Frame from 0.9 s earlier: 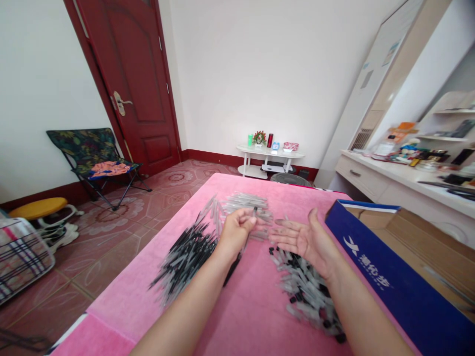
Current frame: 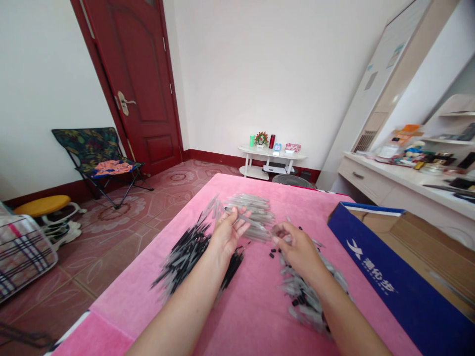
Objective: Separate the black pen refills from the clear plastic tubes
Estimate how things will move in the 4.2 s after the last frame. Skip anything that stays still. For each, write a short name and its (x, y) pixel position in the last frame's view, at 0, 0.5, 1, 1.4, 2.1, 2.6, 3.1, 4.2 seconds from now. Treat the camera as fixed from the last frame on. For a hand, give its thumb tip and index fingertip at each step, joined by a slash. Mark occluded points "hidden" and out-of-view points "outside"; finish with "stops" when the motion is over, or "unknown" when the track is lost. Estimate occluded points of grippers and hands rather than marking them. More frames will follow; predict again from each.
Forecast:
clear pen with black refill: (244, 218) (246, 219) (247, 219) (250, 221) (252, 226) (253, 224) (262, 224) hidden
left hand: (238, 208)/(238, 209) (239, 208)/(239, 209) (240, 208)/(238, 209) (245, 210)/(242, 212) (248, 218)/(245, 219) (252, 216)/(246, 218) (257, 215)/(258, 214) (262, 232)/(267, 238)
right hand: (277, 240)/(273, 236) (272, 237)/(270, 232) (272, 238)/(270, 232) (273, 237)/(270, 232) (279, 235)/(277, 237) (275, 238)/(281, 243) (276, 236)/(274, 234) (341, 238)/(351, 234)

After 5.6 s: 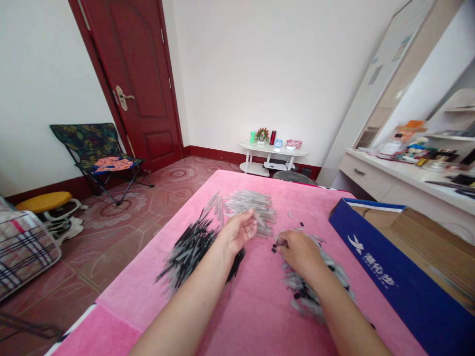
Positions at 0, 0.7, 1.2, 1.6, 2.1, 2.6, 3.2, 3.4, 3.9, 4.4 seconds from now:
clear plastic pen tube: (249, 219) (247, 220) (247, 220) (238, 214) (236, 214) (252, 218) (256, 216) (245, 215) (252, 216) (259, 217)
black pen refill: hidden hidden hidden (235, 268) (261, 252) (298, 221) (258, 216) hidden hidden hidden
small black pen end plug: hidden hidden hidden hidden hidden hidden hidden (275, 241) (283, 221) (283, 221)
left hand: (254, 212)/(255, 212) (251, 211)/(254, 213) (251, 212)/(254, 214) (240, 205)/(242, 207) (239, 205)/(240, 207) (252, 212)/(252, 213) (254, 212)/(256, 211) (244, 211)/(246, 206) (252, 211)/(252, 213) (259, 213)/(258, 215)
right hand: (283, 247)/(280, 248) (289, 244)/(285, 244) (283, 245)/(282, 244) (241, 275)/(233, 280) (257, 254)/(249, 248) (306, 227)/(315, 217) (286, 222)/(287, 213) (277, 244)/(276, 244) (285, 224)/(285, 222) (286, 224)/(286, 221)

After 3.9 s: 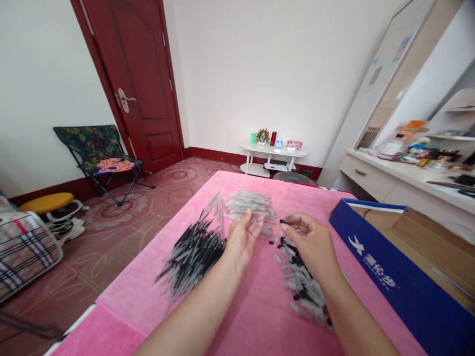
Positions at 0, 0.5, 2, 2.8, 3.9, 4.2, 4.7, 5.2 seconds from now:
clear plastic pen tube: (251, 217) (258, 218) (262, 223) (260, 223) (246, 217) (247, 216) (268, 224) (284, 230)
clear pen cap: hidden hidden hidden hidden (279, 244) (283, 226) (303, 217) (307, 217)
left hand: (251, 212)/(251, 214) (258, 213)/(257, 216) (262, 217)/(257, 221) (261, 217)/(257, 220) (250, 211)/(246, 215) (250, 211)/(246, 217) (277, 229)/(282, 223) (280, 237)/(288, 235)
right hand: (284, 224)/(284, 222) (285, 225)/(285, 222) (283, 225)/(282, 238) (282, 226)/(282, 237) (281, 250)/(280, 253) (283, 228)/(282, 227) (302, 218)/(302, 216) (310, 214)/(308, 213)

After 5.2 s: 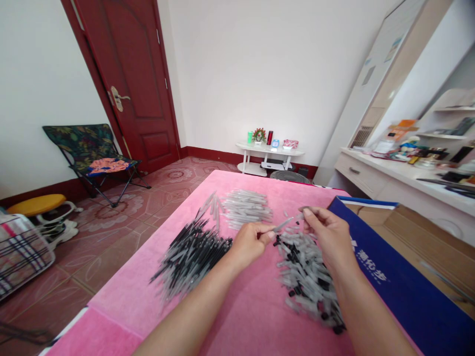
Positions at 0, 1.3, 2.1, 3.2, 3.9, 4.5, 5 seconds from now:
blue cardboard shoebox: (406, 260) (406, 260) (406, 260) (406, 260) outside outside (430, 262)
clear pen cap: (301, 215) (295, 220) (288, 223) hidden hidden hidden hidden
left hand: (275, 234)/(283, 233) (273, 235)/(278, 245) (274, 237)/(284, 237) (287, 255)/(296, 254) stops
right hand: (304, 211)/(302, 210) (292, 218)/(292, 219) (290, 216)/(290, 216) (401, 233)/(430, 252) (439, 340)/(419, 324) (431, 334)/(412, 319) (408, 294)/(416, 285)

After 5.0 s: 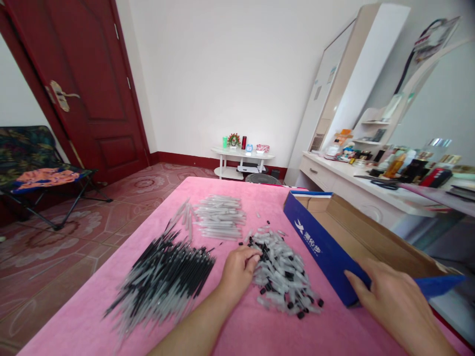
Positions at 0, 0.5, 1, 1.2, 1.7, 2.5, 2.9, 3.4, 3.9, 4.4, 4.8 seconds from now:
blue cardboard shoebox: (355, 242) (323, 243) stops
clear plastic pen tube: hidden hidden hidden hidden (203, 219) (193, 216) (201, 219) (224, 224) (225, 221) (218, 222) (220, 223)
black pen refill: hidden hidden hidden hidden hidden (193, 295) (222, 248) (261, 216) (229, 221) hidden hidden
left hand: (257, 257)/(265, 255) (236, 229)/(244, 236) (197, 206)/(203, 208) (200, 211)/(205, 211) (209, 218)/(214, 219) (194, 205)/(198, 207) (202, 211)/(205, 212) (225, 220)/(225, 222) (225, 219)/(226, 219) (216, 219)/(217, 217) (219, 220)/(219, 219)
right hand: (347, 270)/(352, 262) (253, 238)/(250, 236) (206, 294)/(195, 298) (215, 272)/(205, 266) (240, 241)/(238, 238) (200, 299)/(195, 304) (227, 242)/(226, 232) (267, 217)/(272, 209) (251, 218)/(251, 211) (251, 242)/(250, 244) (247, 242)/(246, 242)

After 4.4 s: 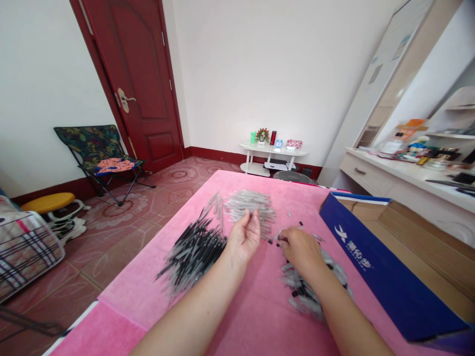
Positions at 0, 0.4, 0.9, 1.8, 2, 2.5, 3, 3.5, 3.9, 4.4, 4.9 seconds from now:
clear plastic pen tube: (250, 216) (252, 217) (257, 216) (265, 218) (264, 218) (262, 218) (262, 218) (264, 219) (262, 218) (255, 215) (262, 216)
small black pen end plug: hidden (276, 239) (284, 219) (283, 222) (284, 222) (281, 222) (279, 221) (283, 225) (280, 225) (264, 233) hidden
left hand: (248, 212)/(250, 210) (251, 214)/(252, 213) (257, 214)/(256, 215) (265, 214)/(260, 213) (265, 214)/(260, 214) (263, 214)/(258, 214) (263, 213)/(259, 215) (266, 216)/(262, 215) (265, 215)/(261, 214) (256, 209)/(260, 210) (269, 219)/(272, 217)
right hand: (283, 241)/(282, 243) (279, 240)/(277, 240) (283, 222)/(284, 218) (287, 219)/(284, 229) (286, 219)/(283, 229) (284, 220)/(283, 231) (283, 221)/(282, 231) (286, 217)/(286, 236) (283, 219)/(282, 233) (282, 229)/(286, 239) (290, 244)/(293, 247)

